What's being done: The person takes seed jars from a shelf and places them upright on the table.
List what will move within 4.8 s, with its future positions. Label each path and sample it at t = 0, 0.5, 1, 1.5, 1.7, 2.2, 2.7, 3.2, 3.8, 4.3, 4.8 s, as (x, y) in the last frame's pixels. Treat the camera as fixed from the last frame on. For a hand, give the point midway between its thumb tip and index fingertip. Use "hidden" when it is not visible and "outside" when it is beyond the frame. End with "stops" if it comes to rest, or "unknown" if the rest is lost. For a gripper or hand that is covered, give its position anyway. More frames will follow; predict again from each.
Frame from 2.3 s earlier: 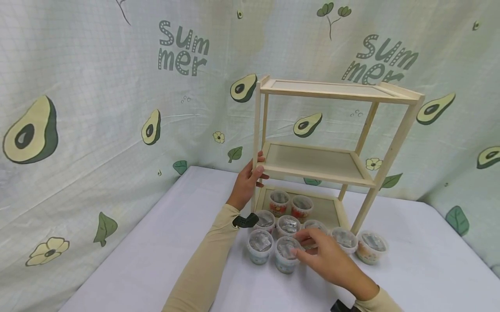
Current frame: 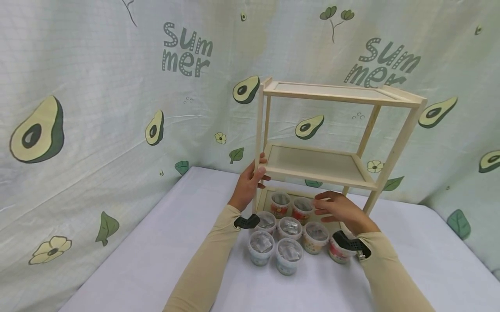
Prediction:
clear seed jar with red label: (302, 209) (302, 209) (302, 209) (302, 209) (301, 209) (302, 209) (305, 207) (311, 206) (313, 204) (318, 206) (322, 210)
right hand: (317, 203) (312, 201) (305, 205) (304, 208) (304, 208) (305, 209) (308, 206) (315, 203) (317, 198) (322, 200) (325, 205)

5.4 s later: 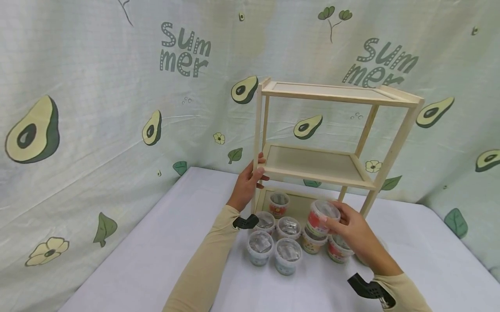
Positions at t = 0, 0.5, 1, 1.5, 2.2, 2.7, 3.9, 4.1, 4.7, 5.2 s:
clear seed jar with red label: (323, 218) (325, 233) (324, 246) (318, 257) (318, 262) stops
right hand: (327, 211) (330, 227) (328, 241) (321, 256) (321, 260) (321, 264) (323, 222) (317, 215) (303, 205) (290, 204)

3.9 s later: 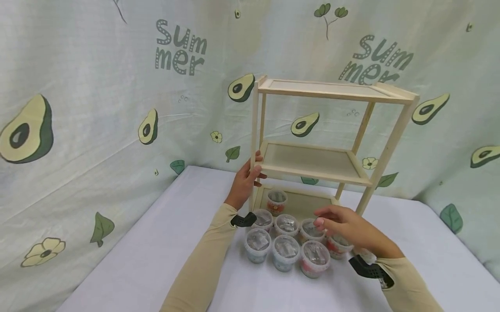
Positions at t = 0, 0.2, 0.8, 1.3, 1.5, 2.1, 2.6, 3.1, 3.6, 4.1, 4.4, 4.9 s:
clear seed jar with red-orange label: (276, 202) (276, 202) (276, 202) (276, 202) (276, 202) (276, 201) (277, 201) (280, 196) (293, 197) (305, 201) (309, 204) (323, 212)
right hand: (320, 219) (314, 213) (301, 202) (287, 202) (284, 201) (275, 199) (276, 201) (279, 193) (295, 188) (306, 198) (312, 200) (327, 207)

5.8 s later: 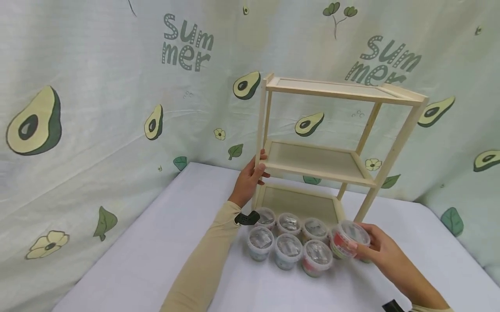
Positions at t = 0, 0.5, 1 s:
clear seed jar with red-orange label: (349, 239) (358, 246) hidden
right hand: (356, 236) (366, 242) unknown

